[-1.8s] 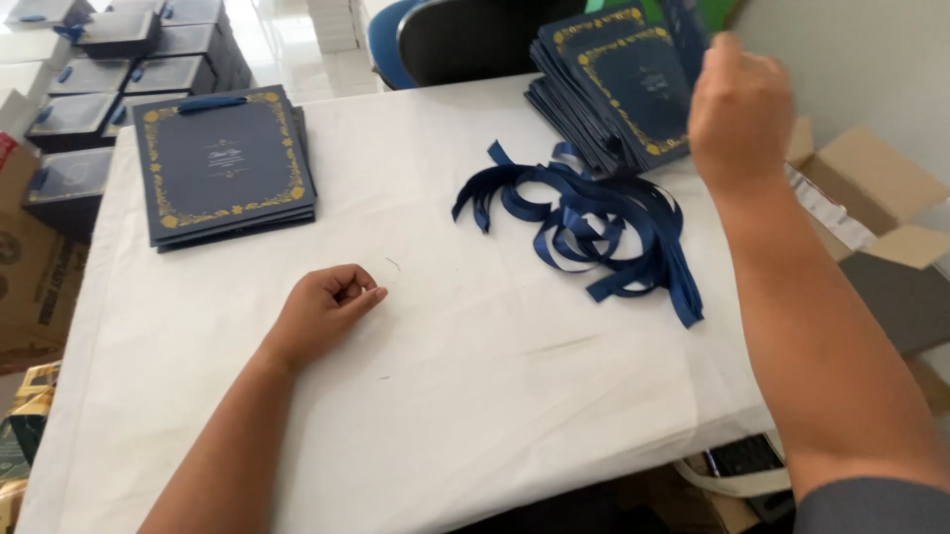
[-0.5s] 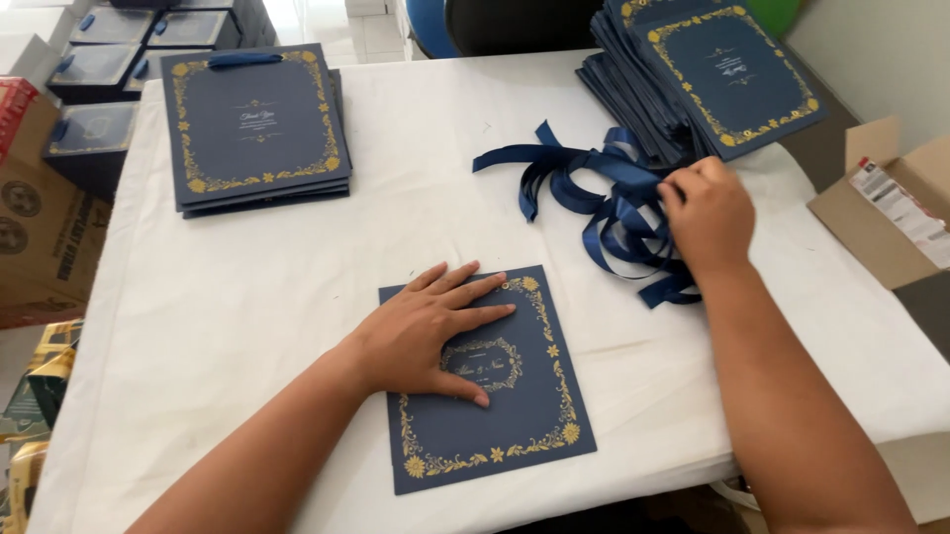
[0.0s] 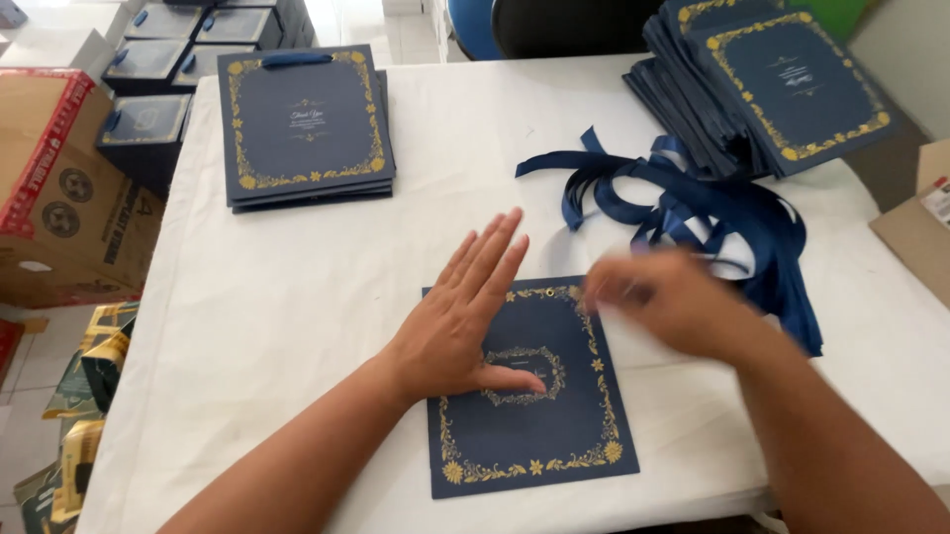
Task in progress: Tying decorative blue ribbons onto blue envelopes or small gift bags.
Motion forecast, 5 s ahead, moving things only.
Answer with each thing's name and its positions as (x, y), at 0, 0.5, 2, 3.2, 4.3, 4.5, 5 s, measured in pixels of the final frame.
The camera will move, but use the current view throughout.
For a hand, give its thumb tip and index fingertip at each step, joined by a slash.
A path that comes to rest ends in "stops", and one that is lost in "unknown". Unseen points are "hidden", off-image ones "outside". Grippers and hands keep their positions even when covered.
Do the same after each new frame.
blue satin ribbon: (641, 292) (589, 280) (676, 296) (663, 306) (682, 323) (680, 324) (708, 324)
left hand: (549, 390)/(529, 241) (518, 303)/(503, 320) (521, 303)/(518, 283) (522, 309)/(527, 303) (512, 306)/(515, 306) (513, 305)/(515, 314) (536, 330)/(529, 280)
right hand: (597, 300)/(586, 306) (648, 256)/(672, 255) (544, 291)/(538, 298) (535, 307)/(528, 307) (529, 306)/(532, 307) (530, 305)/(525, 302) (572, 267)/(576, 266)

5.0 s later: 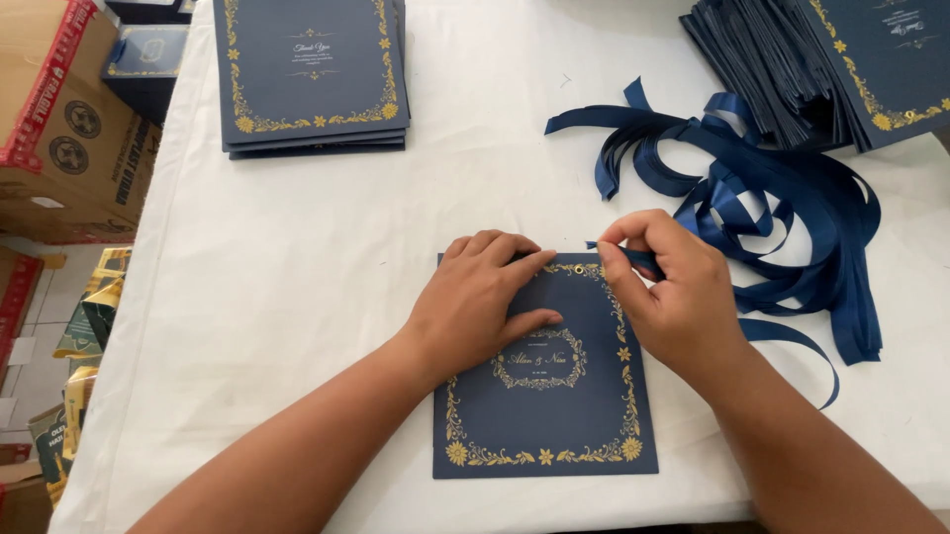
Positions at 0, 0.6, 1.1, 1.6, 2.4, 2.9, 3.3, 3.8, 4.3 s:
navy gift bag with gold floral border: (540, 360) (529, 382) (538, 389) (536, 388) (533, 412) stops
blue satin ribbon: (760, 329) (730, 332) (722, 343) (721, 344) (718, 338) (716, 335) (716, 335) (691, 318) (539, 286)
left hand: (553, 315)/(550, 257) (521, 300)/(530, 283) (519, 306)/(534, 290) (514, 301)/(530, 284) (505, 294)/(524, 298) (518, 302)/(531, 306) (511, 290)/(514, 296) (448, 207)/(432, 162) (540, 301)/(546, 286)
right hand: (602, 248)/(606, 248) (558, 283)/(564, 287) (554, 284)/(560, 289) (549, 284)/(555, 288) (545, 306)/(550, 309) (542, 310)/(550, 317) (529, 319)/(541, 306) (531, 329)/(520, 261) (558, 283)/(541, 264)

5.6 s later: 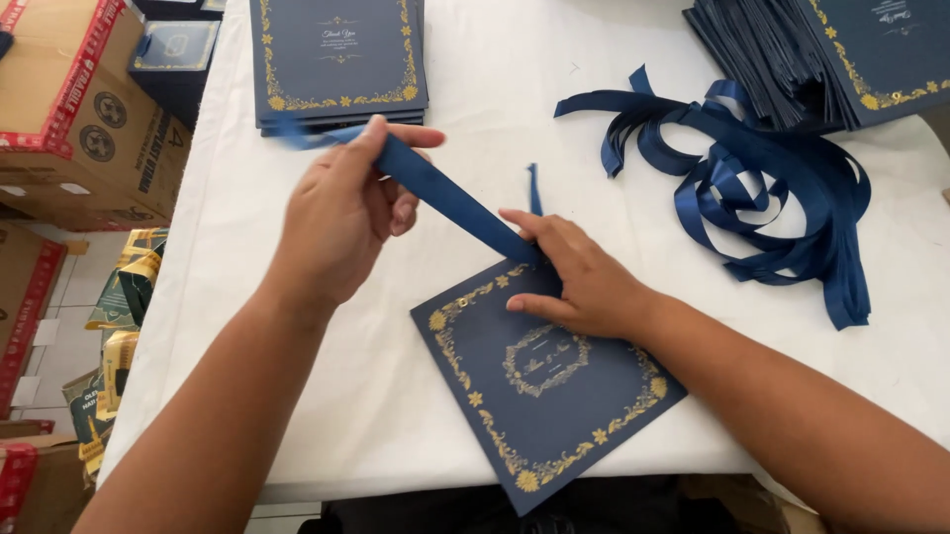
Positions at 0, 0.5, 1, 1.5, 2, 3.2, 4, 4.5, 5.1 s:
blue satin ribbon: (453, 203) (453, 264) (499, 263) (559, 250) (528, 260) (578, 234) (577, 234) (596, 239) (592, 256)
left hand: (373, 124)/(434, 136) (491, 252)/(525, 231) (473, 255)/(474, 269) (478, 299)/(491, 293) (475, 251)/(472, 220) (483, 268)/(486, 271) (476, 257)/(477, 273) (481, 298)/(468, 284) (470, 285)/(464, 294)
right hand: (503, 302)/(506, 210) (477, 243)/(476, 179) (518, 248)/(529, 232) (471, 288)/(445, 243) (494, 250)/(497, 258) (503, 261)/(500, 269) (490, 261)/(489, 257) (504, 260)/(506, 264) (494, 293)/(504, 299)

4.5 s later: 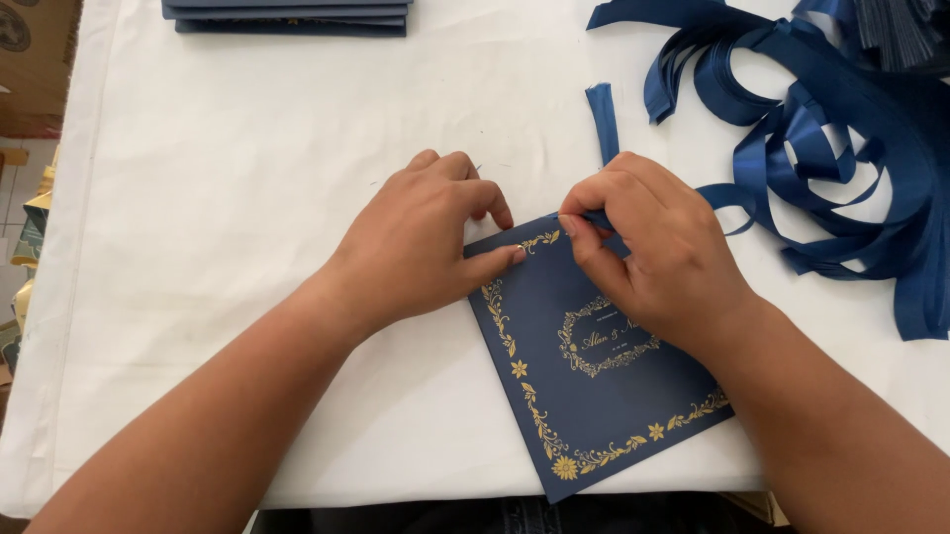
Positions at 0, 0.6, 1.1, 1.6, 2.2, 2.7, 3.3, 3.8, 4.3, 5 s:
navy gift bag with gold floral border: (609, 335) (601, 335) (601, 331) (594, 336) (605, 346) (543, 359) (556, 338) stops
blue satin ribbon: (710, 196) (683, 216) (676, 211) (680, 217) (591, 246) (538, 263) (539, 230) (542, 222) (538, 245) (544, 230)
left hand: (521, 255)/(504, 234) (517, 239)/(509, 250) (511, 219)/(502, 247) (510, 241)/(535, 229) (456, 100)/(420, 137) (467, 171)/(439, 204) (503, 255)/(500, 221) (514, 210)/(487, 245) (493, 153)/(435, 187) (499, 129)/(468, 155)
right hand: (572, 211)/(574, 217) (543, 250)/(556, 260) (536, 249)/(554, 257) (524, 273)/(542, 273) (709, 103)/(691, 121) (618, 177)/(624, 184) (575, 225)/(598, 185) (583, 224)/(581, 224) (602, 171)/(632, 191) (637, 93)/(622, 95)

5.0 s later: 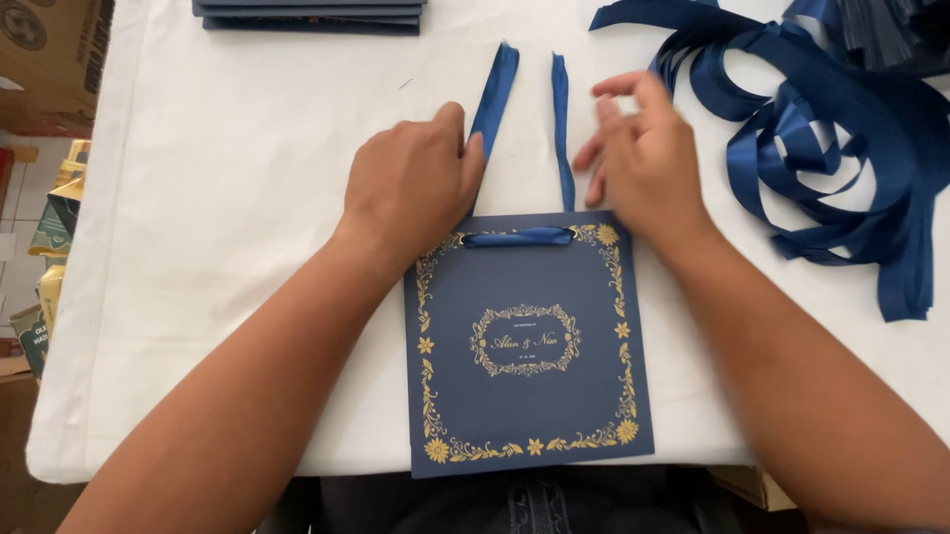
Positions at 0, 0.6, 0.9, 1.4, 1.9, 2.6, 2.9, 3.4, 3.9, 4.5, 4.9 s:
navy gift bag with gold floral border: (525, 341) (525, 341) (519, 350) (512, 348) (512, 348) (512, 348) (512, 348) (512, 348) (512, 348) (512, 343) (514, 317)
blue satin ribbon: (520, 237) (509, 235) (508, 248) (503, 245) (501, 245) (502, 247) (502, 247) (504, 247) (502, 247) (503, 239) (504, 215)
left hand: (471, 138)/(441, 165) (495, 90)/(493, 86) (472, 72)/(476, 92) (507, 96)/(505, 96) (517, 86)/(505, 91) (509, 77)/(493, 93) (474, 94)/(505, 90) (516, 124)/(503, 125) (499, 81)/(473, 100) (494, 52)/(464, 71) (473, 34)/(448, 58)
right hand: (604, 98)/(593, 100) (533, 105)/(551, 109) (535, 98)/(534, 106) (527, 100)/(530, 110) (517, 95)/(515, 76) (517, 104)/(525, 109) (517, 107)/(524, 112) (508, 134)/(518, 131) (496, 158)/(509, 148) (487, 149)/(525, 130) (509, 147)/(533, 129)

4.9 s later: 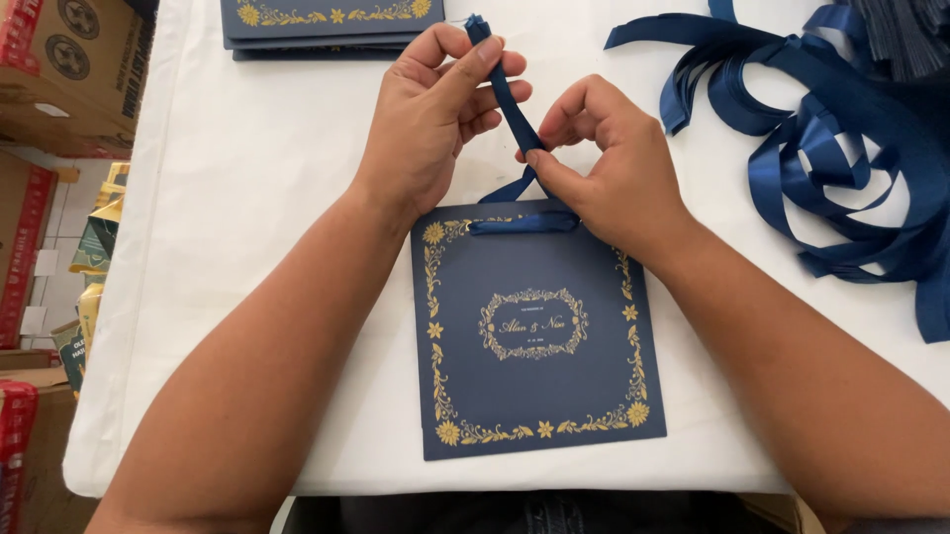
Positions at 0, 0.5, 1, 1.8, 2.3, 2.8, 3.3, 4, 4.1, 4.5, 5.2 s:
navy gift bag with gold floral border: (534, 325) (533, 289) (551, 264) (515, 290) (516, 282) (515, 279) (521, 274) (527, 269) (528, 269) (523, 273) (537, 288)
blue satin ribbon: (524, 223) (526, 174) (542, 136) (507, 152) (524, 143) (524, 143) (541, 141) (553, 133) (554, 133) (541, 132) (534, 135)
left hand: (493, 45)/(468, 68) (499, 54)/(468, 80) (520, 84)/(486, 46) (497, 154)/(510, 23) (522, 153)/(534, 10) (518, 134)/outside (517, 136)/outside (548, 117)/(548, 96) (549, 119)/(547, 124) (528, 110)/(526, 127) (518, 111)/(514, 129)
right hand: (528, 155)/(552, 136) (557, 129)/(513, 148) (539, 93)/(569, 132) (517, 163)/(514, 177) (539, 141)/(548, 162) (542, 139)/(535, 142) (544, 131)/(555, 70) (564, 120)/(563, 110) (565, 121)/(564, 107) (551, 122)/(561, 117) (546, 129)/(549, 124)

